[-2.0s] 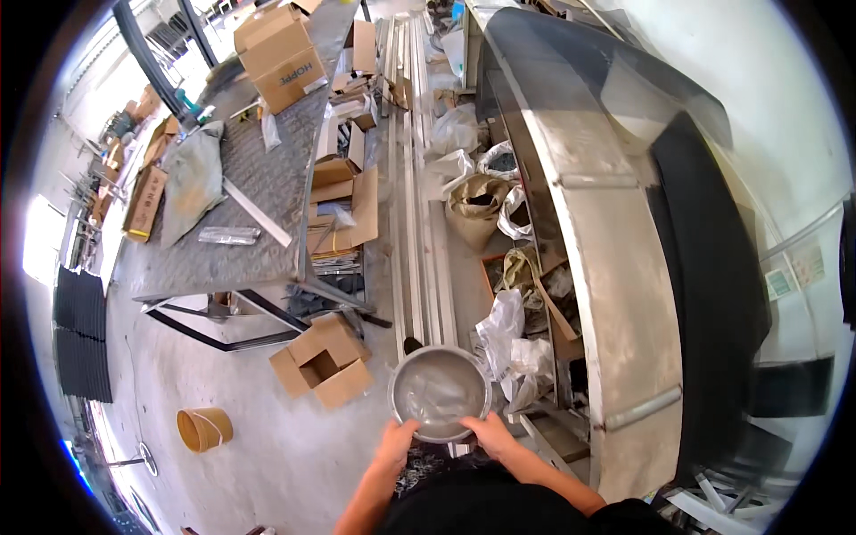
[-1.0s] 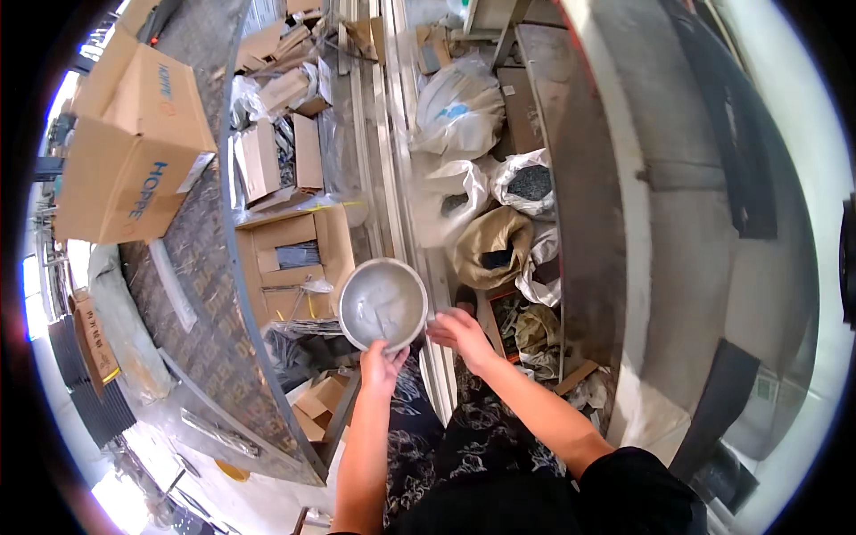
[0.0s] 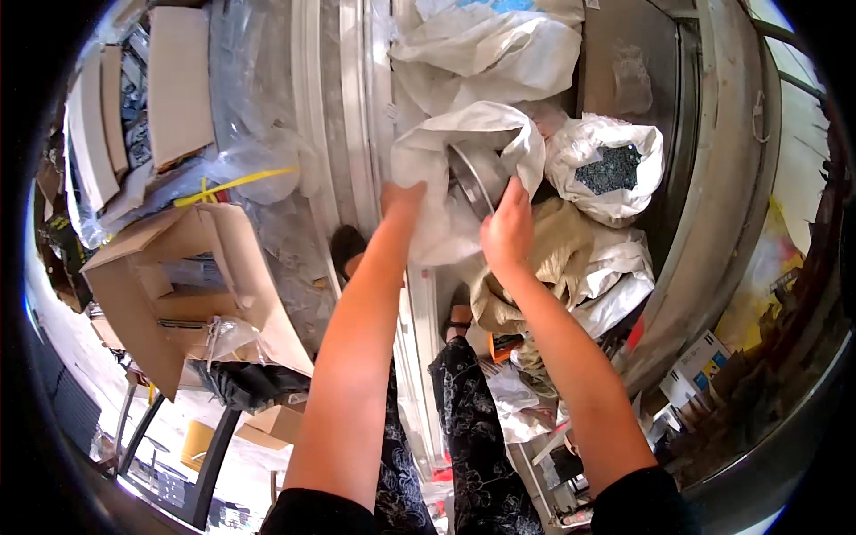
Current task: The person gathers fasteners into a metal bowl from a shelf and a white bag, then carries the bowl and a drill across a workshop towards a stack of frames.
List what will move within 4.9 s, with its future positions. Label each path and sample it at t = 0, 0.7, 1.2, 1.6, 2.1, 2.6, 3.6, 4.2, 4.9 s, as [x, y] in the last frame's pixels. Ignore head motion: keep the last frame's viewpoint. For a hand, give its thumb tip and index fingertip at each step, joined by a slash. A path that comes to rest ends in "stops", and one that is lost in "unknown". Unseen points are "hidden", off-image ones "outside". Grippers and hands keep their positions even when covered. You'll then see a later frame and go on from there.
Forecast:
round metal bowl: [479, 178] hidden hidden hidden [531, 202] [524, 216] [420, 218] outside outside
white woven sack of screws: [461, 181] [477, 164] [516, 155] [494, 179] [511, 183] stops
pile of silver screws: hidden hidden hidden hidden [516, 185] [512, 199] [407, 208] outside outside
left hand: [423, 176]/[392, 181] [424, 146]/[410, 150] [512, 193]/[509, 190] [511, 176]/[509, 172] [446, 178]/[433, 180] [396, 359]/[390, 352] [435, 462]/[420, 452] outside/[449, 529] outside
right hand: [499, 204]/[515, 179] [522, 132]/[528, 116] [503, 152]/[511, 143] [517, 171]/[518, 157] [534, 216]/[546, 205] [524, 243]/[529, 236] [401, 278]/[392, 268] outside/[406, 528] outside

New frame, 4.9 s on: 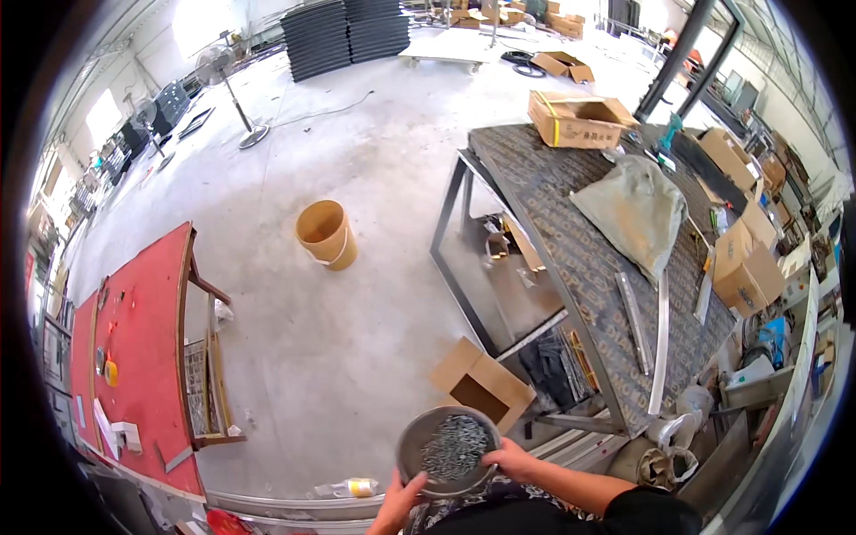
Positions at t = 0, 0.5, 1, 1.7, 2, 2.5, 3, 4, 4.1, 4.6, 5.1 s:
round metal bowl: [448, 451] [352, 376] [290, 276] [376, 123] [406, 103] [474, 77] [549, 89] [587, 105] [584, 102] [595, 104] [583, 95]
pile of silver screws: [455, 448] [360, 375] [298, 278] [380, 126] [410, 106] [476, 80] [550, 92] [586, 103] [582, 100] [592, 102] [581, 97]
teal cordless drill: [669, 135] [669, 135] [669, 135] [669, 135] [669, 135] [669, 135] [669, 135] [679, 146] [680, 147] [648, 94] [597, 82]
left hand: [431, 476]/[420, 463] [336, 396]/[342, 397] [278, 294]/[284, 299] [360, 130]/[365, 134] [390, 104]/[395, 109] [459, 74]/[462, 79] [535, 81]/[537, 88] [674, 160]/[675, 162] [677, 163]/[677, 165] [639, 104]/[642, 111] [584, 89]/[583, 100]
right hand: [482, 457]/[473, 443] [375, 374]/[372, 368] [333, 236]/[333, 243] [393, 156]/[394, 160] [435, 94]/[435, 97] [498, 86]/[499, 89] [587, 95]/[589, 97] [578, 90]/[578, 98] [575, 88]/[574, 96] [583, 91]/[583, 99] [574, 88]/[583, 100]

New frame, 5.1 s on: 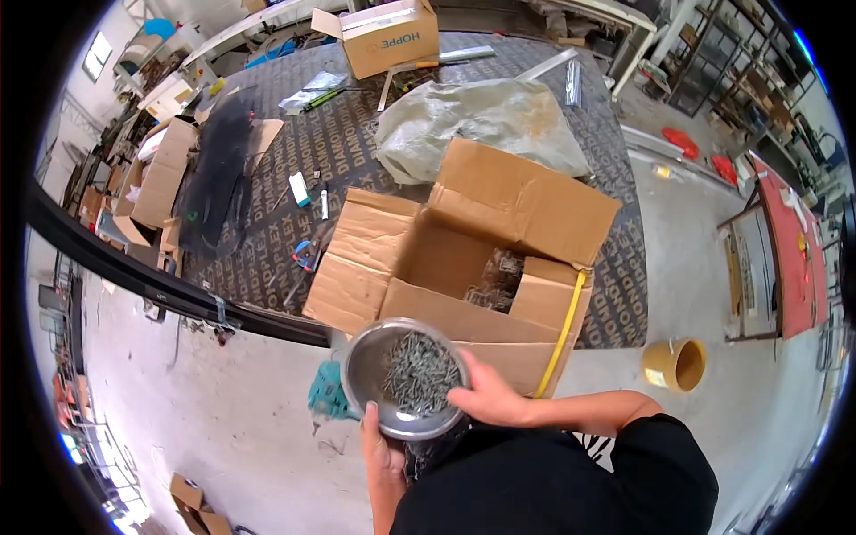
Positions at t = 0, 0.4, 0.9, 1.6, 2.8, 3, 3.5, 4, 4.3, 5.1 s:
round metal bowl: [405, 379] [442, 443] [507, 502] [548, 486] [565, 513] [561, 520] outside outside outside outside
pile of silver screws: [420, 373] [448, 434] [509, 498] [546, 480] [562, 512] [559, 520] outside outside outside outside
teal cordless drill: [332, 393] [389, 486] outside outside outside outside outside outside outside outside
open cardboard box with yellow strap: [468, 267] [468, 267] [480, 272] [498, 301] [460, 438] [437, 441] [396, 521] outside outside outside
left hand: [372, 403]/[378, 389] [433, 474]/[417, 466] [513, 525]/[496, 527] [557, 510]/[545, 513] [581, 521]/[574, 524] [581, 523]/[577, 524] [588, 530]/[590, 529] outside outside outside
right hand: [452, 386]/[445, 347] [520, 394]/[512, 369] [559, 317]/[561, 293] [565, 381]/[566, 361] [537, 471]/[535, 456] [500, 474]/[501, 467] outside/[439, 533] outside outside outside

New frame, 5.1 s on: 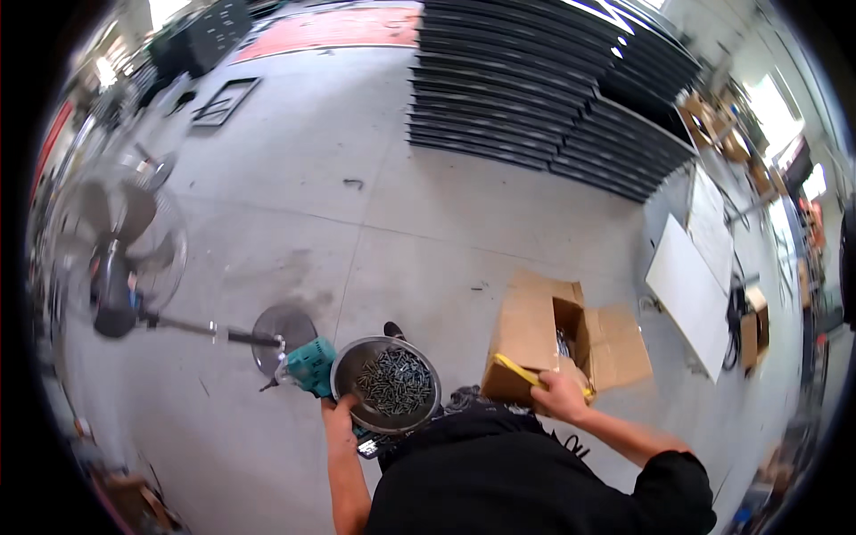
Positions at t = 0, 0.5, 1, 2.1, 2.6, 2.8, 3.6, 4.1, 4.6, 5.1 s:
round metal bowl: [385, 384] [332, 251] [322, 155] [252, 73] [257, 47] [258, 43] [248, 32] [241, 38] [220, 46] [201, 51]
pile of silver screws: [395, 383] [341, 252] [330, 153] [257, 72] [259, 46] [261, 42] [251, 31] [244, 37] [221, 45] [203, 51]
teal cordless drill: [310, 369] [276, 220] [270, 146] [220, 81] [233, 50] [235, 46] [230, 36] [224, 43] [205, 51] [188, 55]
open cardboard box with yellow strap: [558, 341] [504, 285] [479, 188] [360, 87] [347, 68] [344, 67] [322, 42] [306, 37] [281, 45] [244, 59]
left hand: [354, 398]/[343, 383] [300, 246]/[297, 238] [295, 153]/[293, 160] [237, 78]/[234, 83] [243, 49]/[240, 53] [246, 44]/[243, 49] [240, 33]/[238, 37] [235, 38]/[233, 43] [216, 45]/[213, 51] [198, 50]/[196, 55]
right hand: [535, 386]/[541, 385] [457, 255]/[468, 259] [411, 137]/[421, 140] [314, 40]/[320, 40] [303, 27]/[309, 27] [305, 23]/[310, 24] [293, 13]/[297, 13] [281, 11]/[284, 11] [256, 20]/[259, 20] [224, 30]/[226, 31]

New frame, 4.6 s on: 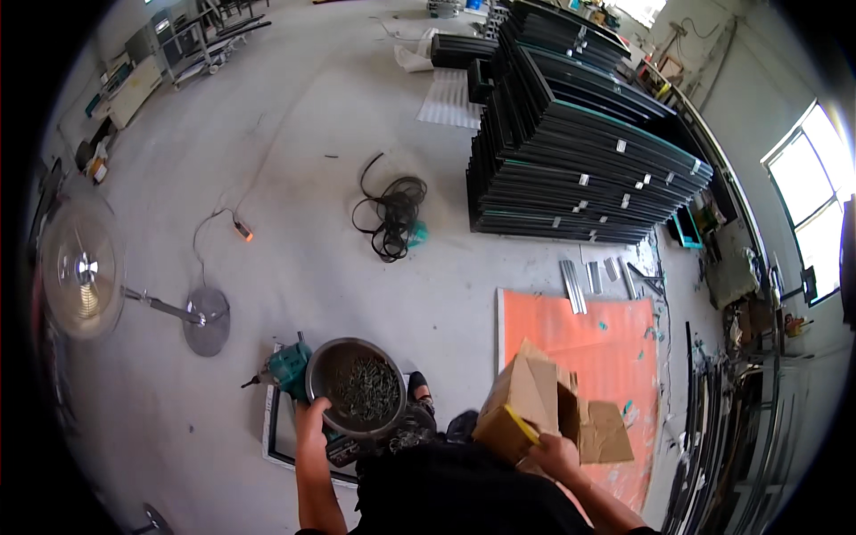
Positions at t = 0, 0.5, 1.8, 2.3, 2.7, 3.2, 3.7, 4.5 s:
round metal bowl: [356, 388] [343, 279] [344, 115] [396, 70] [419, 50] [443, 56] [416, 106] [407, 180]
pile of silver screws: [365, 388] [355, 278] [353, 117] [401, 71] [420, 50] [443, 56] [417, 106] [407, 179]
teal cordless drill: [288, 370] [278, 267] [309, 102] [365, 56] [407, 44] [453, 44] [453, 72] [407, 111]
open cardboard box with yellow strap: [548, 412] [510, 304] [432, 161] [466, 134] stops
left hand: [327, 400]/[321, 386] [315, 287]/[309, 285] [334, 109]/[328, 118] [382, 62]/[377, 67] [406, 48]/[405, 50] [449, 41]/[447, 52] [445, 68]/[447, 73] [404, 113]/[407, 116]
right hand: [532, 447]/[542, 446] [488, 281]/[498, 285] [433, 89]/[433, 93] [460, 92]/[462, 95] [441, 47]/[438, 55] [443, 64]/[445, 69] [407, 99]/[406, 104] [400, 174]/[396, 179]

